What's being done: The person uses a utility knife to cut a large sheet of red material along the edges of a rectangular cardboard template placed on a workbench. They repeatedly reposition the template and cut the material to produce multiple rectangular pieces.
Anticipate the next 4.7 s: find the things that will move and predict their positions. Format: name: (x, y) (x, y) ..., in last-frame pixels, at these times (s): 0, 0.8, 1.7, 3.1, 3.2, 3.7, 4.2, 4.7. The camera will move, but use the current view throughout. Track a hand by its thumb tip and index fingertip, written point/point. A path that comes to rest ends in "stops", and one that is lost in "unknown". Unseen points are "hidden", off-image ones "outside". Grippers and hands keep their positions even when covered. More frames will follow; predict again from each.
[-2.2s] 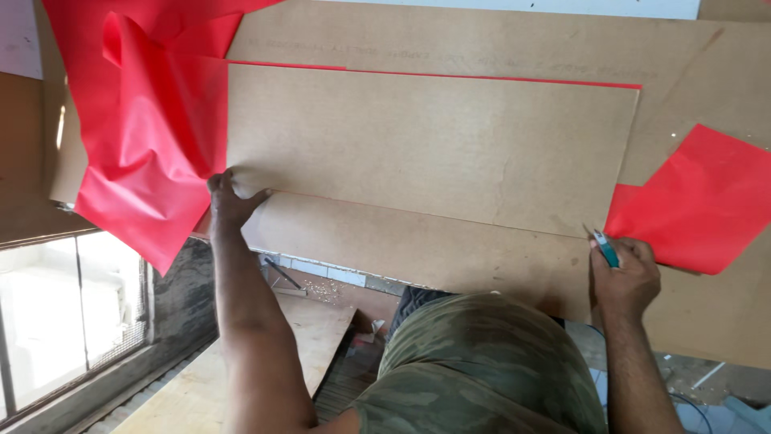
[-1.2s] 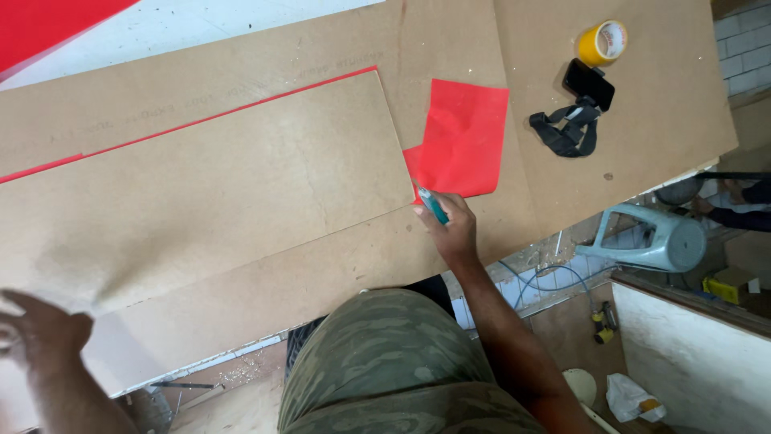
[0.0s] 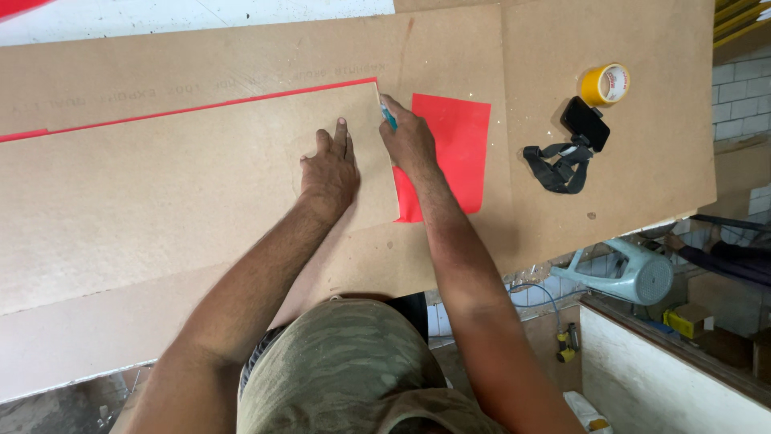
teal utility knife: (388, 116) (459, 223) (484, 270) outside outside outside outside (120, 117)
small red offcut: (451, 154) (451, 154) (422, 289) outside stops
left hand: (342, 178)/(344, 135) (343, 196)/(345, 134) (341, 167)/(342, 135) (34, 224)/outside (32, 224)/outside outside outside (50, 221)/outside
right hand: (384, 123)/(384, 94) (428, 223)/(487, 205) (485, 286)/(483, 284) outside outside outside outside (120, 124)/(90, 119)

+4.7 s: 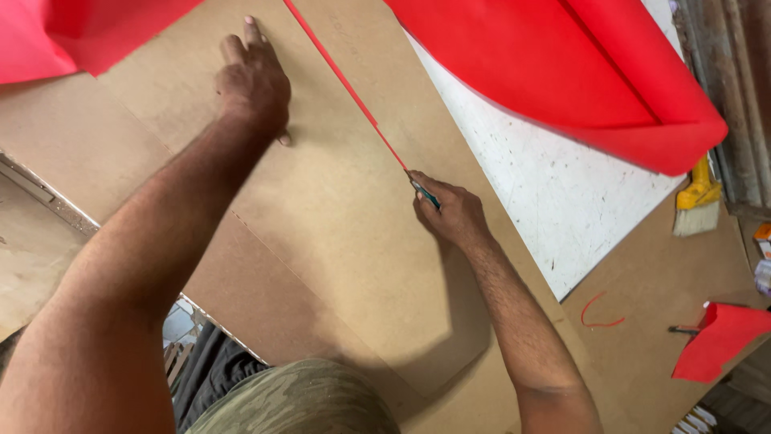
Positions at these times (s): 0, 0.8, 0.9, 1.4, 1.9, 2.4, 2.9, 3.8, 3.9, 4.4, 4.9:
teal utility knife: (425, 194) (439, 212) (456, 235) (527, 341) (536, 343) (525, 362) outside outside outside (85, 211) outside
long thin red strip: (379, 133) (379, 133) (379, 133) (379, 133) (394, 182) (459, 150) stops
left hand: (282, 142)/(257, 39) (426, 307)/(429, 252) (431, 318)/(430, 253) (435, 324)/(434, 255) (434, 327)/(435, 256) (434, 325)/(435, 256) (431, 339)/(451, 275) (222, 146)/(290, 138) (219, 148)/(291, 139) (227, 129)/(292, 136) (222, 91)/(288, 128)
right hand: (418, 194)/(410, 169) (440, 219)/(430, 197) (456, 240)/(446, 220) (526, 340)/(518, 322) (544, 338)/(544, 320) (506, 355)/(529, 349) outside outside outside (68, 213)/(104, 205) outside

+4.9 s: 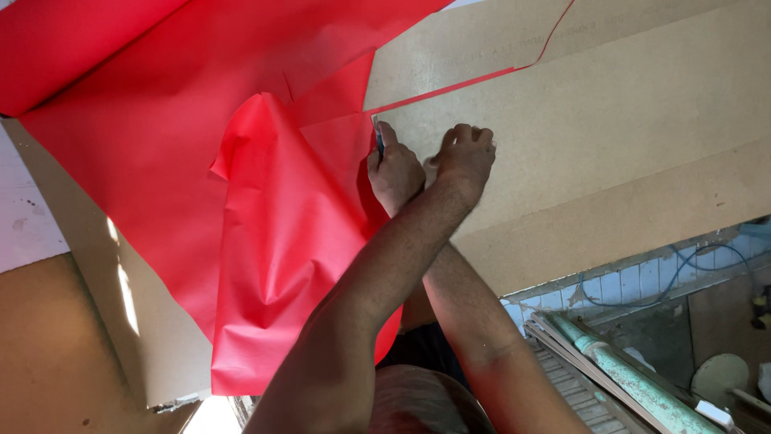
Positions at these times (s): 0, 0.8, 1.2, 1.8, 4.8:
teal utility knife: (379, 141) (366, 142) hidden hidden outside
left hand: (437, 178)/(479, 143) (439, 185)/(482, 144) (434, 185)/(485, 145) (440, 182)/(489, 144) (442, 145)/(407, 133)
right hand: (377, 151)/(384, 123) (369, 153)/(380, 136) (375, 187)/(386, 174) (409, 281)/(418, 253) outside

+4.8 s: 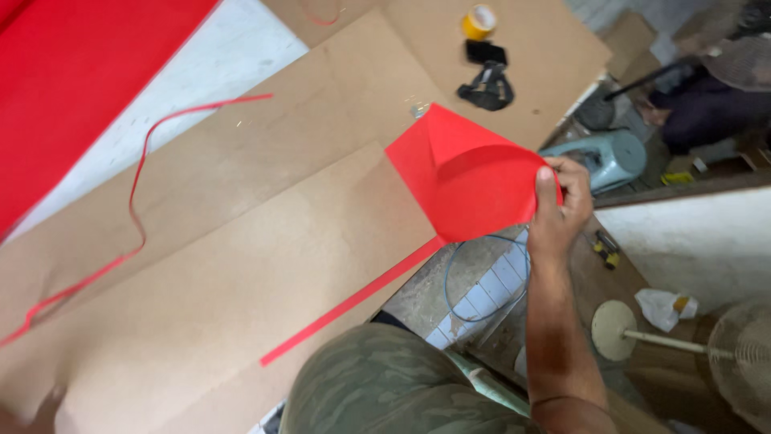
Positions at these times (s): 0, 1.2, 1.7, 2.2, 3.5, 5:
large red sheet with rolled end: (78, 78) (78, 78) (78, 78) (78, 78) (88, 390) (302, 248)
rectangular red piece: (476, 178) hidden outside outside outside outside
left hand: (82, 355)/(20, 372) (274, 314)/(262, 279) outside outside outside outside

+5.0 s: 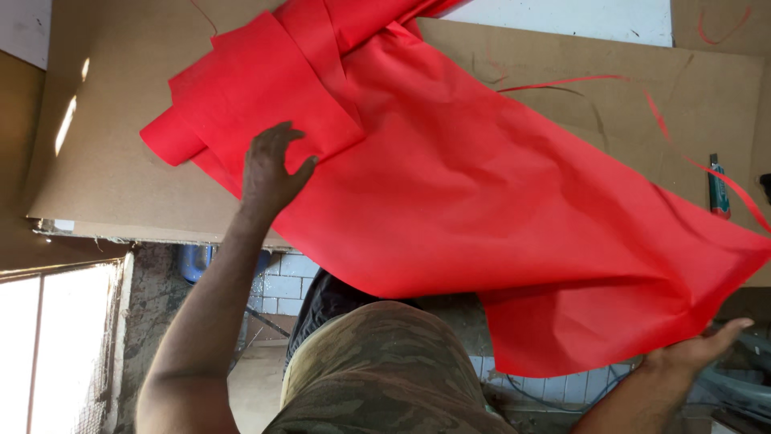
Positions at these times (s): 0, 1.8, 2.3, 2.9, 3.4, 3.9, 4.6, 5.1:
rectangular cardboard template: (456, 119) (456, 119) (456, 119) (456, 119) (456, 119) (672, 217) (666, 233) (613, 238)
large red sheet with rolled end: (470, 199) (393, 154) (388, 167) (427, 131) (441, 137) (441, 146) (447, 150) (428, 146)
left hand: (315, 161)/(301, 137) (305, 66)/(277, 35) unknown
right hand: (723, 313)/(708, 280) (615, 332)/(622, 324) (699, 235)/(703, 237) (697, 82)/(702, 95) (698, 165)/(691, 171) (655, 241)/(696, 247) (611, 269)/(622, 275) (649, 312)/(644, 310)

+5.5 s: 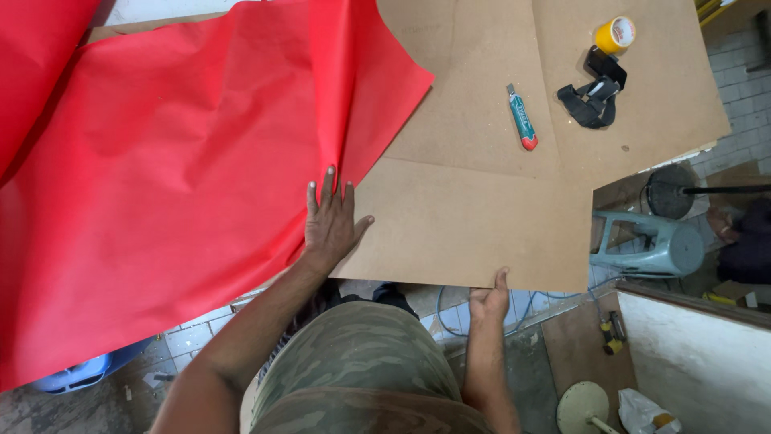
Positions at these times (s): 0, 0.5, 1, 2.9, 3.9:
rectangular cardboard template: (446, 223) (637, 308) (662, 111) (275, 175) (229, 211)
large red sheet with rolled end: (193, 169) (223, 166) (247, 186) (197, 90) (219, 84)
left hand: (373, 219)/(349, 183) (397, 175)/(390, 157) (462, 225)/(481, 203) (109, 224)/(32, 222) (75, 301)/(56, 315)
right hand: (512, 268)/(503, 255) (707, 388)/(698, 359) outside (471, 162)/(480, 163) (473, 157)/(478, 153)

